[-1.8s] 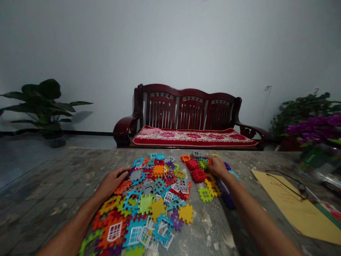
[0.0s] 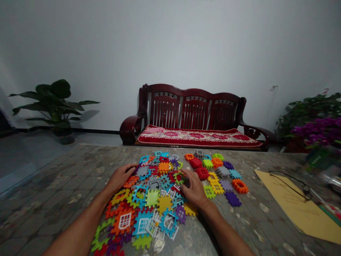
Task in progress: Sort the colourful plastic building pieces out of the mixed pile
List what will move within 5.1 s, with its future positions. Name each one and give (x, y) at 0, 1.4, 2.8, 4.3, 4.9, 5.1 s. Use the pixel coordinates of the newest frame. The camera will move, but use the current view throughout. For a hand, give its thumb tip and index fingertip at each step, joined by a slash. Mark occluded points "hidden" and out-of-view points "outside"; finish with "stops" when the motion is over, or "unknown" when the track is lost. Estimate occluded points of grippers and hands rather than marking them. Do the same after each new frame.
lime green square frame piece: (180, 176) hidden (182, 172) (192, 177) (211, 190) (209, 190)
right hand: (185, 186)/(180, 170) (183, 166)/(179, 167) (182, 173)/(180, 165) (193, 186)/(189, 171) (217, 199)/(208, 184) (215, 199)/(205, 184)

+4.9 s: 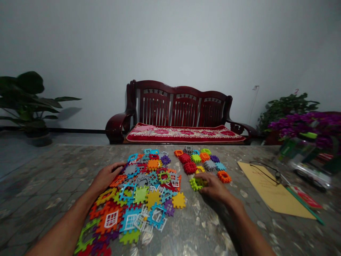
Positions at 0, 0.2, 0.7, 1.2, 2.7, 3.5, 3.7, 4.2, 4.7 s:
lime green square frame piece: (198, 182) (197, 182) (194, 182) (191, 180) stops
right hand: (203, 190)/(195, 177) (202, 190)/(193, 178) (200, 188)/(196, 183) (197, 187)/(194, 183) (206, 185)/(204, 183) (205, 186)/(203, 179) stops

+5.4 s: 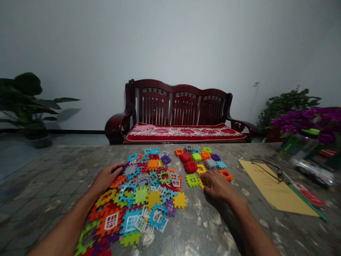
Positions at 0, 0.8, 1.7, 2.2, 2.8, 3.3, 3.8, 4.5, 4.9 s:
grey piece with white window: (176, 180) (176, 180) (176, 180) (176, 180) (176, 180) hidden hidden (177, 173) (177, 174)
right hand: (208, 188)/(201, 180) (203, 173)/(202, 163) (201, 172)/(203, 168) (206, 169)/(205, 164) (181, 184)/(176, 179) (176, 184)/(174, 173) (173, 182)/(173, 172) (177, 182)/(177, 166) (178, 181)/(179, 165)

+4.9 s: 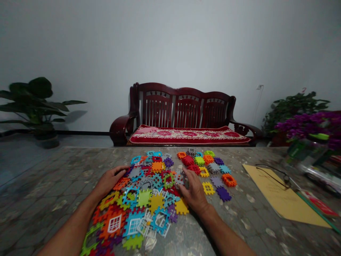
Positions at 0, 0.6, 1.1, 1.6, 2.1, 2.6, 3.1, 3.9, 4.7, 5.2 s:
grey piece with white window: (180, 178) (177, 180) (175, 183) (175, 184) (194, 150) (193, 149) stops
right hand: (181, 184)/(182, 169) (180, 187)/(180, 170) (177, 192)/(176, 172) (178, 190)/(175, 171) (195, 154)/(196, 143) (193, 152)/(193, 141) (193, 155)/(193, 141) (176, 169)/(171, 161) (159, 171)/(157, 164) (167, 168)/(165, 158)

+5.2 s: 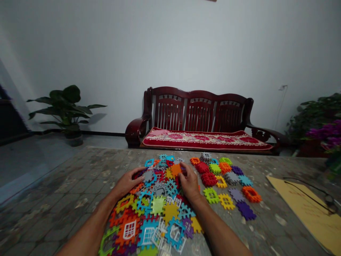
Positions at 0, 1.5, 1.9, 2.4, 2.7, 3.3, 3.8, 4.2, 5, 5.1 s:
solid orange square piece: (176, 170) (179, 172) (179, 170) (180, 169) (180, 169) (178, 171) (180, 171) (179, 172) (184, 166) (188, 162)
left hand: (145, 177)/(147, 168) (134, 177)/(140, 169) (132, 179)/(140, 168) (133, 177)/(140, 168) stops
right hand: (181, 174)/(179, 163) (183, 170)/(181, 167) (184, 171)/(181, 163) (186, 172)/(183, 162) (186, 172)/(183, 162) (185, 173)/(181, 163) (181, 180)/(175, 167) (180, 178)/(175, 168) (184, 171)/(183, 158) (187, 167)/(185, 155)

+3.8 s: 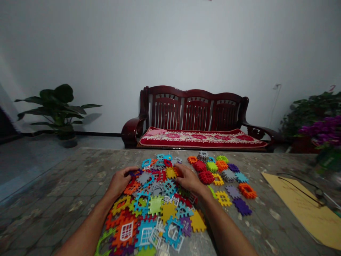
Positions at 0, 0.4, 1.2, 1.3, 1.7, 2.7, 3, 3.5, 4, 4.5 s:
solid orange square piece: (177, 170) (177, 171) (182, 165) (186, 161) (191, 153) (192, 159) stops
right hand: (179, 179)/(173, 166) (178, 177)/(172, 168) (182, 170)/(180, 158) (184, 166)/(183, 154) (194, 159)/(188, 151) (194, 157)/(189, 152) (202, 160)/(199, 156) (203, 164)/(203, 163) (202, 164)/(201, 165) (192, 174)/(188, 168)

